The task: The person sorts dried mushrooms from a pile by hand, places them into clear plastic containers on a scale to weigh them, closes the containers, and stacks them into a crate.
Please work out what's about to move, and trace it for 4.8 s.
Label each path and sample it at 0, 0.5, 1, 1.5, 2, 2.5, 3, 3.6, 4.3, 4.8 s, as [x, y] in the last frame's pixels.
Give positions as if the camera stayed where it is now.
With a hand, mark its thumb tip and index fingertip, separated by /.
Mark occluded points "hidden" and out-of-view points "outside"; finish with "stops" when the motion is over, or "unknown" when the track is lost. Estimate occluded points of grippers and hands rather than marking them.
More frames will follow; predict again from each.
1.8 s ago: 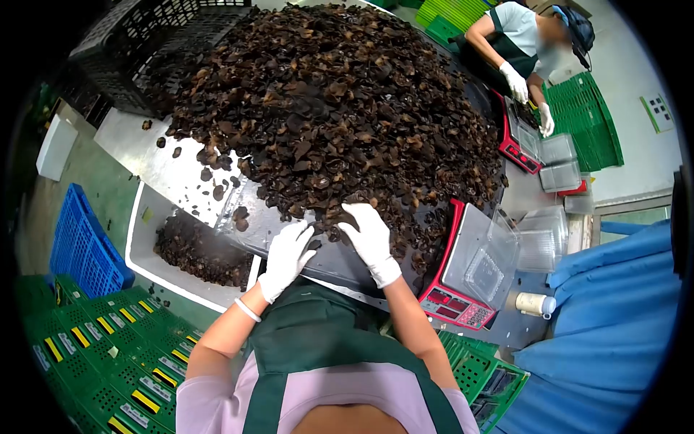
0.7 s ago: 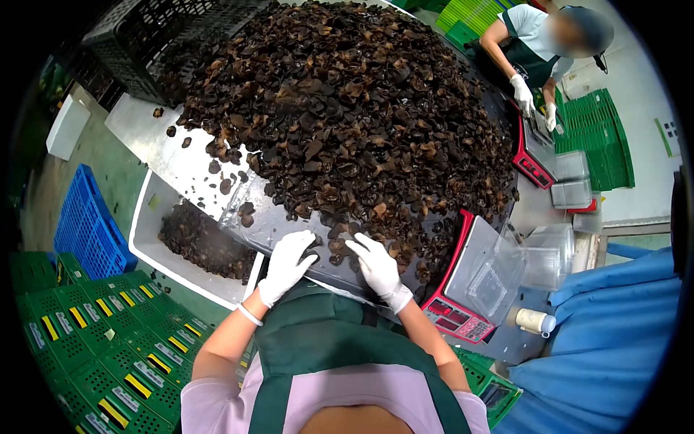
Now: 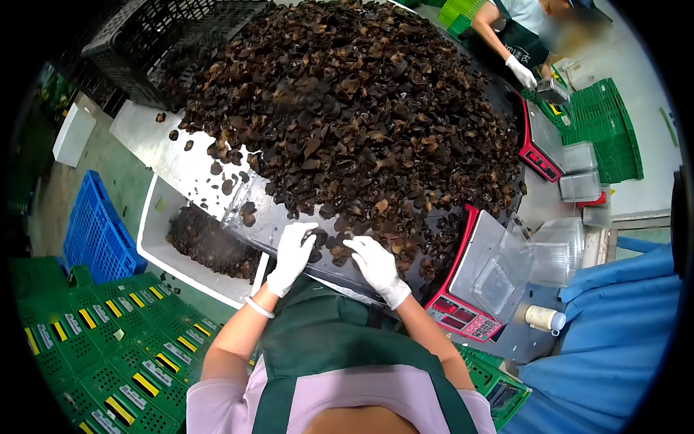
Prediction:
small handful of dark mushrooms: hidden hidden [335, 249] [365, 241] [316, 242] [353, 242] [519, 288] [497, 291] stops
dark mushroom piece: [317, 235] [293, 239] [288, 244] [287, 243] [268, 239] hidden hidden hidden hidden hidden
left hand: [313, 239]/[313, 224] [290, 242]/[291, 231] [288, 247]/[286, 236] [282, 242]/[282, 233] [266, 240]/[276, 239] [260, 240]/[261, 229] [338, 272]/[345, 241] [319, 249]/[323, 241] [239, 231]/[236, 222] [333, 253]/[333, 243]
right hand: [354, 257]/[348, 242] [370, 262]/[374, 244] [341, 260]/[334, 243] [371, 220]/[357, 219] [316, 254]/[311, 228] [355, 231]/[351, 229] [518, 290]/[523, 286] [390, 261]/[416, 237] [377, 263]/[383, 247] [377, 249]/[379, 242]

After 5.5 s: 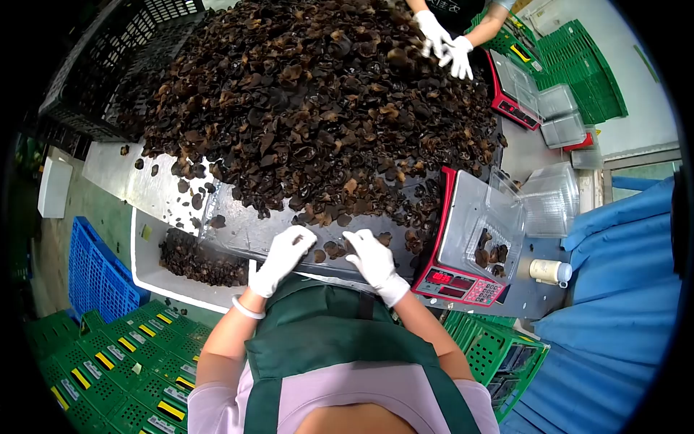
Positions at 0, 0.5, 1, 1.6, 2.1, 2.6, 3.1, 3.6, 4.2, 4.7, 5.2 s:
handful of dark mushrooms: [338, 248] [420, 234] [372, 239] [354, 266] [350, 274] [370, 226] [305, 266] [496, 251] hidden hidden hidden
left hand: [312, 240]/[312, 240] [341, 253]/[336, 242] [301, 228]/[307, 224] [342, 256]/[347, 242] [321, 256]/[326, 256] [262, 258]/[268, 257] [299, 261]/[301, 245] [279, 227]/[281, 220] [324, 212]/[328, 197] [290, 254]/[285, 234] [316, 235]/[319, 217]
right hand: [349, 256]/[348, 237] [436, 221]/[423, 215] [372, 243]/[374, 227] [350, 256]/[338, 261] [342, 264]/[339, 270] [363, 199]/[350, 193] [327, 226]/[293, 235] [515, 239]/[508, 233] [334, 211]/[333, 169] [373, 245]/[375, 225] [358, 230]/[359, 227]

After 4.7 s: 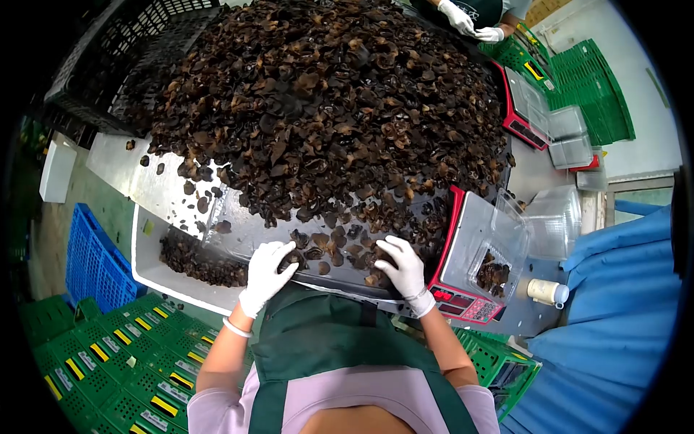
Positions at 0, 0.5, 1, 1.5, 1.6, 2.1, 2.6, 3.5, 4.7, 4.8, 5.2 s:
handful of brown mushrooms: hidden hidden [374, 223] [365, 246] [365, 247] [362, 253] [382, 252] [408, 243] [369, 268] [387, 272] [516, 275]
left hand: [296, 266]/[292, 246] [322, 247]/[327, 230] [302, 233]/[305, 218] [348, 232]/[366, 232] [347, 232]/[365, 232] [350, 240]/[360, 239] [324, 253]/[326, 228] [339, 242]/[335, 233] [364, 258]/[379, 241] [375, 263]/[388, 235] [252, 228]/[256, 216]
right hand: [379, 262]/[382, 242] [364, 246]/[366, 243] [381, 216]/[377, 210] [371, 246]/[370, 230] [375, 247]/[374, 232] [392, 232]/[360, 225] [403, 233]/[382, 236] [422, 230]/[407, 217] [372, 253]/[364, 235] [391, 252]/[384, 240] [513, 267]/[522, 262]

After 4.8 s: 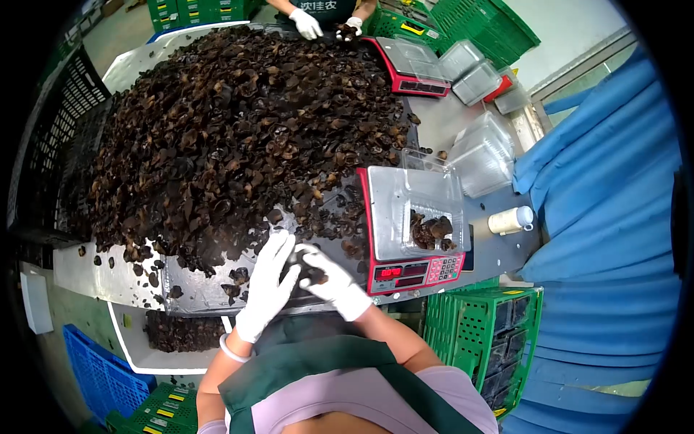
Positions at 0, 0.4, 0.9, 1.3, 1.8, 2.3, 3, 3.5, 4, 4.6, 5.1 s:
handful of brown mushrooms: [313, 273] [454, 221] hidden hidden hidden hidden hidden hidden hidden hidden hidden
bunch of dark mushroom scraps: hidden [237, 282] [237, 282] [223, 274] hidden hidden hidden hidden hidden hidden hidden
handful of brown mushrooms: hidden hidden hidden hidden hidden hidden hidden hidden hidden [307, 252] [297, 265]
left hand: [294, 270]/[292, 240] [187, 282]/[188, 271] [263, 292]/[240, 262] [243, 268]/[237, 257] [131, 347]/[120, 344] [218, 279]/[215, 268] [152, 336]/[136, 334] [237, 279]/[228, 276] [192, 317]/[184, 312] [241, 289]/[235, 278] [232, 281]/[235, 270]
right hand: [309, 254]/[298, 247] [447, 214]/[454, 206] [315, 292]/[313, 239] [248, 284]/[247, 255] [174, 333]/[153, 312] [280, 274]/[265, 263] [269, 273]/[264, 255] [247, 269]/[226, 254] [264, 255]/[260, 247] [295, 242]/[294, 239] [286, 254]/[278, 253]

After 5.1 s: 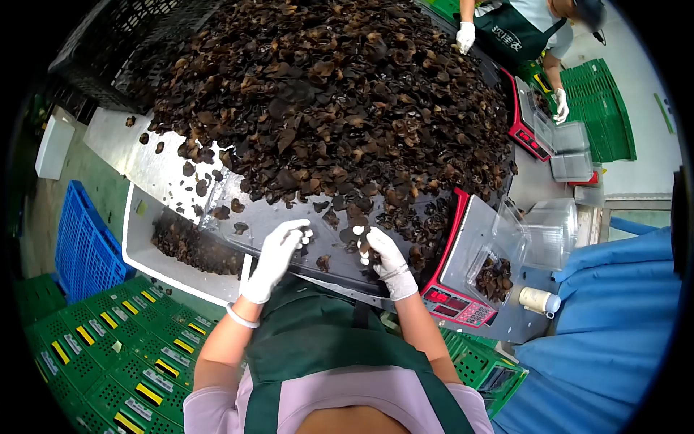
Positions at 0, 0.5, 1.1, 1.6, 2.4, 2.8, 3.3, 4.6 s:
handful of brown mushrooms: [370, 250] [383, 261] [376, 230] [362, 218] [387, 240] [344, 243] [363, 248] [493, 276]
left hand: [301, 235]/[308, 225] [285, 214]/[293, 223] [299, 225]/[301, 223] [308, 214]/[307, 211] [285, 193]/[282, 173] [281, 196]/[300, 192] [297, 201]/[336, 199] [349, 304]/[351, 258]
right hand: [367, 235]/[355, 229] [370, 268]/[370, 240] [377, 230]/[374, 223] [351, 220]/[360, 206] [385, 223]/[372, 213] [365, 215]/[333, 213] [392, 231]/[367, 212] [359, 289]/[378, 243]

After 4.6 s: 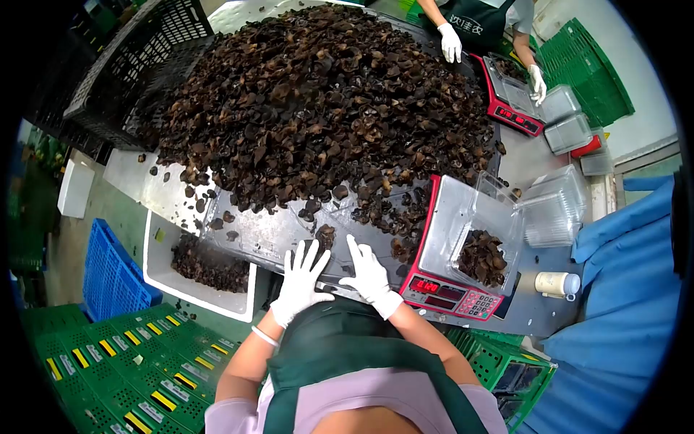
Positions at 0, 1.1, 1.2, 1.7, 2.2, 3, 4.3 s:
left hand: [332, 299]/[327, 252] [221, 256]/[211, 238] [266, 260]/[261, 236] [288, 231]/[288, 218] [305, 238]/[305, 226] [308, 234]/[314, 225] [304, 243]/[304, 227]
right hand: [341, 284]/[352, 236] [364, 209]/[399, 181] [366, 221]/[395, 197] [385, 217]/[386, 204] [361, 239]/[360, 221] [332, 223]/[326, 213] [313, 255]/[310, 234]

